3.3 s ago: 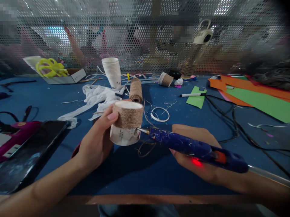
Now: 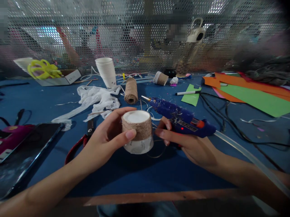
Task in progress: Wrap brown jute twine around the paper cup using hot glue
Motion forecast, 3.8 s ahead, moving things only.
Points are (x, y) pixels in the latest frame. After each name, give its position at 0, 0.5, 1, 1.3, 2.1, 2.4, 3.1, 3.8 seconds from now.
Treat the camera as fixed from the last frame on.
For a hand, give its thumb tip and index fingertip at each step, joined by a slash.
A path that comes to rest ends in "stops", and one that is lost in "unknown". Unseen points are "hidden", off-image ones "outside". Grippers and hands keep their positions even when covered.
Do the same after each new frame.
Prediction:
twine-wrapped paper cup: (138, 131) (138, 132) (138, 133) (138, 133) (137, 133) (137, 133) (138, 132) (131, 127)
blue hot glue gun: (182, 118) (182, 119) (182, 120) (181, 122) (180, 123) (180, 123) (179, 123) (188, 129)
left hand: (133, 129)/(136, 112) (134, 131)/(138, 111) (136, 132)/(139, 112) (134, 132)/(138, 113) (140, 127)/(140, 113) (138, 129)/(138, 112) (137, 133)/(139, 113) (124, 120)/(133, 111)
right hand: (155, 129)/(167, 138) (155, 130)/(168, 138) (154, 132)/(167, 135) (154, 134)/(167, 135) (152, 132)/(167, 138) (153, 132)/(168, 139) (154, 135)/(166, 134) (157, 143)/(167, 140)

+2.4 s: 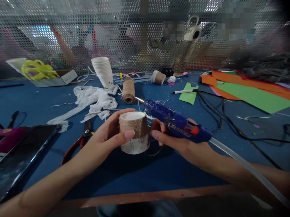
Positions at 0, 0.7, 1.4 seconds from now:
twine-wrapped paper cup: (134, 133) (135, 132) (127, 127)
blue hot glue gun: (177, 122) (175, 122) (185, 127)
left hand: (135, 129)/(135, 112) (134, 132)/(136, 113) (120, 120)/(130, 111)
right hand: (150, 131)/(165, 138) (151, 134)/(163, 133) (154, 143)/(164, 139)

